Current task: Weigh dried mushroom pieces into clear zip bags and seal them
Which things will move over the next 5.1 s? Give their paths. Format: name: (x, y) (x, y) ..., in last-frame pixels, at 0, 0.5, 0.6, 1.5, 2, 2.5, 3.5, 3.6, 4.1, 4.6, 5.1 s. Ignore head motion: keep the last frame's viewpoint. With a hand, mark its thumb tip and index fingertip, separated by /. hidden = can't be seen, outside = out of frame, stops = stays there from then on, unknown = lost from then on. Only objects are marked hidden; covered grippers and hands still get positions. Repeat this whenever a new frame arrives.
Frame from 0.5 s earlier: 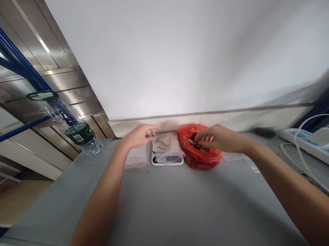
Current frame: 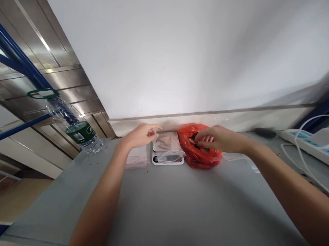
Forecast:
clear zip bag: (168, 146) (171, 143) (168, 141) (194, 151) (191, 149) (192, 155) (193, 159) (193, 158) (191, 160) (184, 152) (181, 147)
left hand: (158, 135)/(162, 132) (163, 145)/(164, 145) (163, 136)/(164, 138) (174, 133)/(171, 138) (174, 130)/(172, 137) (189, 139)/(188, 145) (185, 141)/(185, 149) (185, 141)/(183, 148) (182, 142)/(174, 152) (173, 137)/(167, 146) (165, 133)/(159, 142)
right hand: (198, 144)/(195, 146) (197, 142)/(189, 140) (195, 144)/(181, 133) (199, 133)/(207, 134) (203, 132)/(209, 127) (189, 142)/(192, 147) (187, 143)/(192, 152) (186, 143)/(193, 152) (187, 145)/(188, 151) (195, 137)/(197, 142) (204, 130)/(207, 134)

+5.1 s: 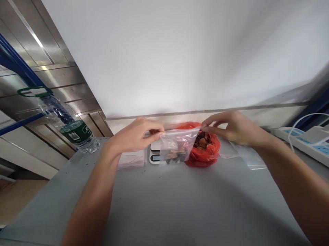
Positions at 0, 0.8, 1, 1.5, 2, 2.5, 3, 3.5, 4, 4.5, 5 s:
clear zip bag: (177, 146) (190, 152) (220, 130) (236, 142) (235, 140) stops
clear zip bag: hidden hidden hidden hidden hidden (132, 155) (134, 154) (133, 135) (168, 146) (175, 140) (174, 141)
left hand: (162, 132)/(156, 141) (189, 125)/(200, 124) (189, 126)/(197, 123) (201, 155)/(206, 153) (159, 148)/(161, 153) (140, 157)/(133, 147) (144, 156)/(138, 146) (138, 137)/(141, 125) (167, 134)/(169, 134) (177, 137)/(169, 132) (175, 143)/(171, 150)
right hand: (201, 128)/(204, 132) (196, 150)/(186, 151) (234, 127)/(222, 132) (235, 163)/(225, 145) (191, 152)/(184, 150) (174, 162)/(169, 159) (177, 159)/(172, 157) (178, 154)/(174, 155) (172, 153)/(172, 152) (173, 144)/(180, 145) (173, 143)/(180, 146)

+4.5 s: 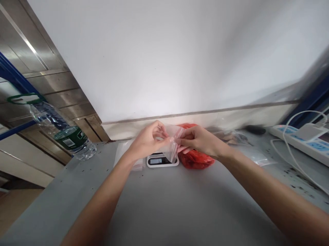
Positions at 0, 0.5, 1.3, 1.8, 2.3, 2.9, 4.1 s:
left hand: (173, 140)/(165, 135) (172, 146)/(168, 153) (181, 151)/(171, 119) (177, 158)/(178, 126) (176, 159)/(175, 131) (183, 158)/(175, 134) (181, 162)/(173, 137)
right hand: (170, 148)/(176, 148) (169, 147)/(176, 149) (180, 141)/(176, 147) (179, 144)/(177, 147) (188, 127)/(187, 132) (189, 146)/(191, 147) (191, 147)/(189, 150)

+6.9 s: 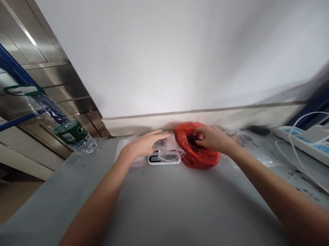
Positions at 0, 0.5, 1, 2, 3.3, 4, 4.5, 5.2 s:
clear zip bag: (169, 148) (165, 146) (165, 146) (165, 146) (169, 137) (168, 143) stops
brown dried mushroom piece: hidden hidden hidden hidden (185, 195) (185, 199) (170, 152) hidden
left hand: (149, 148)/(170, 135) (141, 141)/(153, 132) (143, 141)/(155, 134) (145, 142)/(155, 135) (165, 132)/(160, 133) (157, 146)/(155, 144) (155, 147)/(154, 143) (161, 142)/(157, 143)
right hand: (199, 140)/(193, 140) (199, 140)/(196, 141) (196, 143)/(201, 148) (189, 138)/(194, 139) (184, 138)/(179, 139) (195, 204)/(188, 202) (174, 156)/(164, 154) (181, 136)/(189, 142)

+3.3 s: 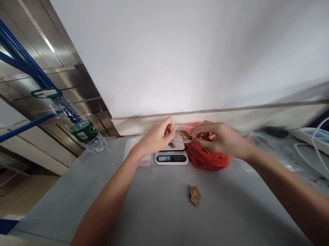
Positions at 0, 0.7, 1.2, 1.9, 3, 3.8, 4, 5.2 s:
clear zip bag: (177, 137) (176, 143) stops
brown dried mushroom piece: (194, 195) (193, 200) (178, 152) hidden hidden hidden hidden hidden
left hand: (174, 132)/(169, 133) (165, 145)/(163, 143) (163, 146)/(162, 143) (169, 142)/(165, 142) (164, 143)/(161, 144) (170, 141)/(161, 142) (170, 142)/(161, 142) (164, 148)/(164, 148)
right hand: (193, 139)/(187, 140) (204, 206)/(197, 203) (182, 156)/(172, 154) (190, 136)/(198, 142) (201, 139)/(210, 145) (207, 155)/(207, 153) (205, 153)/(209, 151) (207, 142)/(205, 143)

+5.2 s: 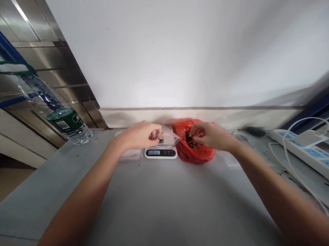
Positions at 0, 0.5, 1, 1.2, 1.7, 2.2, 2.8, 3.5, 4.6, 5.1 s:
clear zip bag: (166, 137) (166, 137) (168, 137) (167, 136) (167, 134) (167, 134) (165, 138) (163, 139) (173, 147) (165, 137)
dark dried mushroom piece: hidden hidden hidden (193, 136) (175, 132) hidden hidden hidden hidden hidden
left hand: (155, 142)/(155, 142) (156, 142)/(155, 141) (158, 141)/(156, 141) (158, 136)/(156, 140) (165, 130)/(162, 137) (165, 129)/(161, 135) (155, 132)/(147, 138) (145, 135)/(145, 137) (165, 130)/(163, 122) (165, 121)/(167, 109)
right hand: (196, 138)/(194, 138) (195, 139)/(190, 143) (195, 140)/(187, 143) (193, 140)/(189, 139) (176, 136)/(168, 130) (180, 135)/(166, 129) (188, 131)/(206, 139) (188, 135)/(199, 142) (186, 121)/(189, 125) (180, 133)/(181, 131)

